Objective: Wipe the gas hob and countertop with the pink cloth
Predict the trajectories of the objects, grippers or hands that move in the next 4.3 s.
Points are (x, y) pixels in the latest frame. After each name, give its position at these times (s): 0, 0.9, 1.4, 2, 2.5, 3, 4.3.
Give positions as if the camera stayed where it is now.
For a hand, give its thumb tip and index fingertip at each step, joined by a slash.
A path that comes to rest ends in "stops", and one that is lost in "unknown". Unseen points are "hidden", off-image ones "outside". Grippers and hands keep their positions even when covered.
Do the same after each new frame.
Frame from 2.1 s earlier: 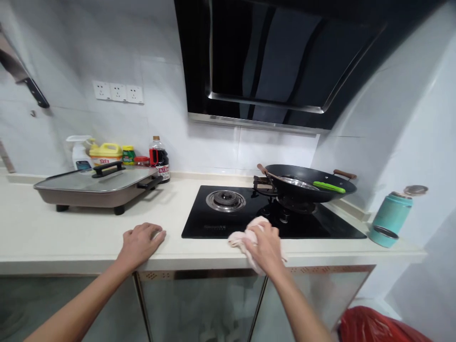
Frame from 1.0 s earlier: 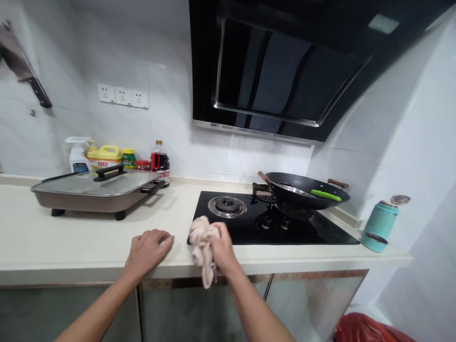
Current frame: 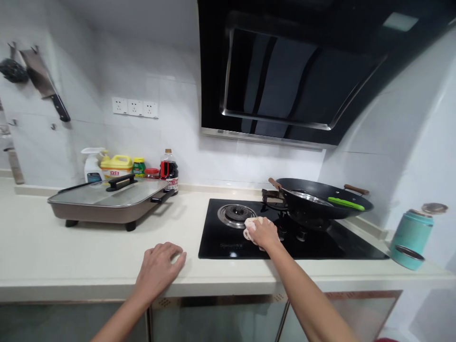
pink cloth: (253, 231) (271, 249) (338, 241) (332, 239) (312, 249) (251, 237) (225, 204)
right hand: (249, 227)/(253, 223) (273, 259)/(266, 251) (337, 241)/(337, 234) (327, 233)/(331, 228) (311, 250)/(308, 239) (251, 235)/(247, 228) (218, 205)/(215, 202)

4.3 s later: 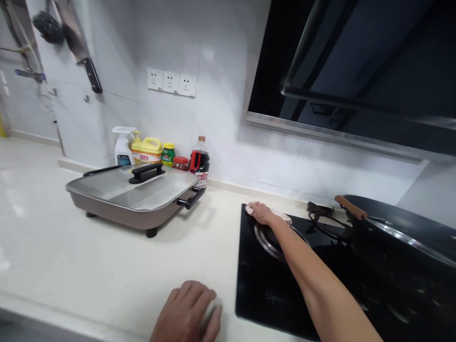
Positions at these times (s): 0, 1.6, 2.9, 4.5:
pink cloth: (261, 213) hidden (295, 312) outside
left hand: (214, 306)/(216, 308) (194, 279)/(200, 281) outside/(314, 296) outside

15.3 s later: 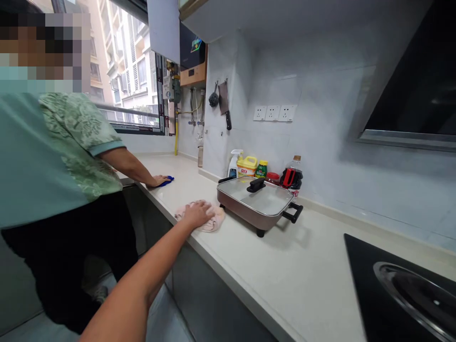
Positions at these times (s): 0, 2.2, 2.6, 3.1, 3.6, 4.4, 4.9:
pink cloth: (204, 217) hidden (208, 252) outside outside outside outside

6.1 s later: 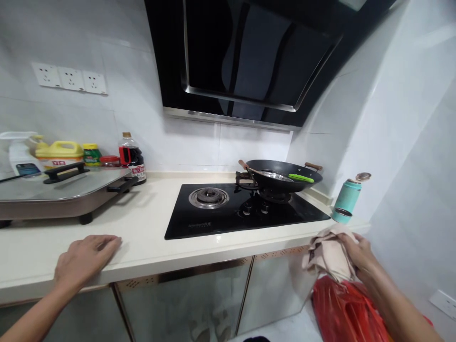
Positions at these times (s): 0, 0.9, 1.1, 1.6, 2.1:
pink cloth: hidden (203, 254) (183, 255) (258, 246) (309, 236)

